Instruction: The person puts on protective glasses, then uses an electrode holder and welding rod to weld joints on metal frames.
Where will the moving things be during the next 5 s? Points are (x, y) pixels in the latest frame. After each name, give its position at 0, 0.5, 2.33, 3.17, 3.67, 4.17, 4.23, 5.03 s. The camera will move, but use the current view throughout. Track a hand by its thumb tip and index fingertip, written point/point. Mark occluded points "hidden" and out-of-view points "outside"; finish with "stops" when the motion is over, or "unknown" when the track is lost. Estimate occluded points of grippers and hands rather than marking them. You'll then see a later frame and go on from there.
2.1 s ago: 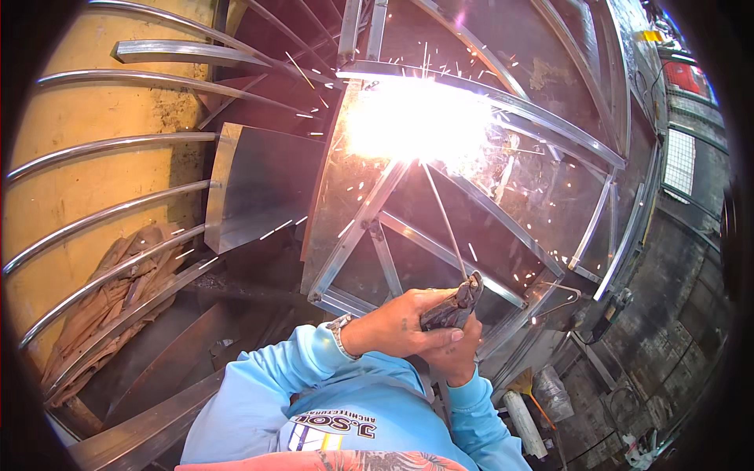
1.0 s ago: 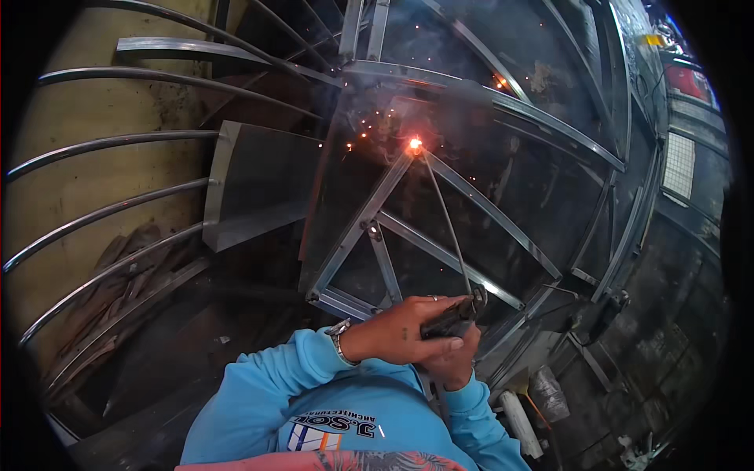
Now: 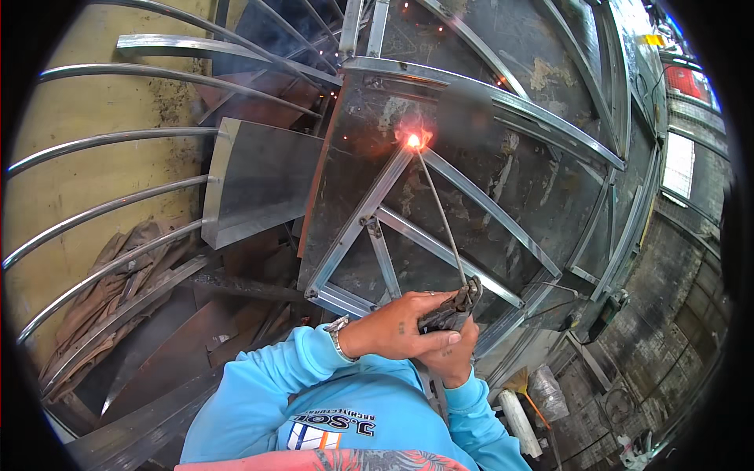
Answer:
electrode holder with welding rod: (449, 313) (456, 319) (454, 328) (430, 400) (450, 421) (458, 413) (462, 413) (504, 393)
left hand: (455, 340)/(467, 296) (456, 346)/(471, 301) (453, 358)/(464, 312) (394, 418)/(407, 394) unknown
right hand: (412, 329)/(438, 298) (416, 332)/(440, 303) (412, 338)/(436, 308) (398, 406)/(426, 392) (435, 415)/(446, 412) (442, 408)/(454, 407) (447, 408)/(457, 407) (483, 387)/(495, 388)

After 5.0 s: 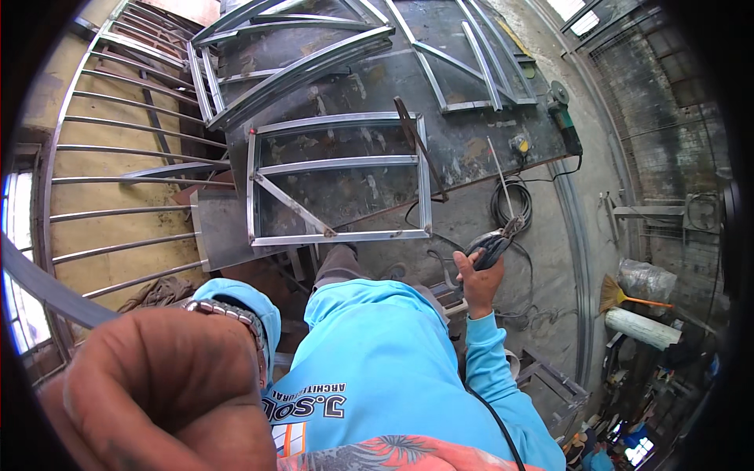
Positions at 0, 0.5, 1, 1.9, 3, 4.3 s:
electrode holder with welding rod: (492, 247) (488, 227) (489, 223) (454, 143) (478, 143) (484, 149)
rusty metal try square: (421, 147) (421, 147) (421, 147) (421, 147) (421, 147) (457, 138)
right hand: (457, 253)/(478, 250) (453, 236)/(477, 239) (463, 233)/(486, 234) (447, 159)/(457, 146) (467, 158)/(475, 151) (447, 151)/(451, 156)

